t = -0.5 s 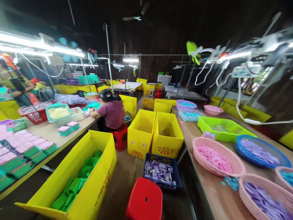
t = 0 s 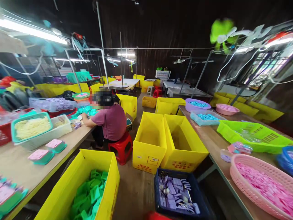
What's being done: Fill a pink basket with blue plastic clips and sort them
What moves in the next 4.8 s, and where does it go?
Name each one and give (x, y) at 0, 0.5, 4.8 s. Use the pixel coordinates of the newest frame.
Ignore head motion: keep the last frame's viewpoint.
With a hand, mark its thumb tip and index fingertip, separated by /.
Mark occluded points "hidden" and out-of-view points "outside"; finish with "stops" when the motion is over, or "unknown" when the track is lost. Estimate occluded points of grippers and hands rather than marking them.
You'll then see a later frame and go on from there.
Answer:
empty yellow cardboard box: (150, 141) (150, 141) outside
red plastic stool: (158, 217) (162, 207) (159, 171)

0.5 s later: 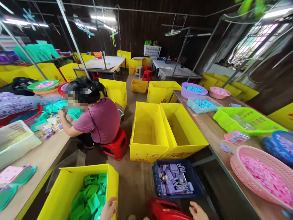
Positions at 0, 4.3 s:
empty yellow cardboard box: (147, 131) outside
red plastic stool: (170, 210) (162, 171)
left hand: (118, 202)/(118, 199) outside

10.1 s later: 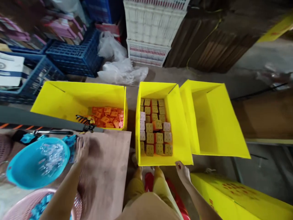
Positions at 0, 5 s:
left hand: (86, 144)/(86, 138) (132, 164)/(131, 159)
right hand: (176, 163)/(174, 164) (122, 145)/(116, 143)

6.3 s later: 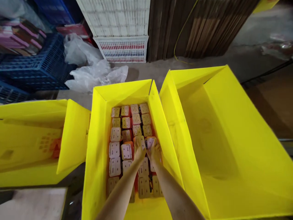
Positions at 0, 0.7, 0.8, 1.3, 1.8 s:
stack of pink and purple toy cases: (140, 144) (139, 138) (134, 145) outside outside
stack of pink and purple toy cases: (152, 144) (155, 136) (153, 138) outside outside
left hand: (144, 149)/(140, 139) (143, 145)/(130, 134) (135, 154)/(120, 139) outside outside
right hand: (149, 148)/(156, 139) (148, 141)/(163, 131) (144, 144)/(162, 130) outside/(50, 192) outside/(29, 205)

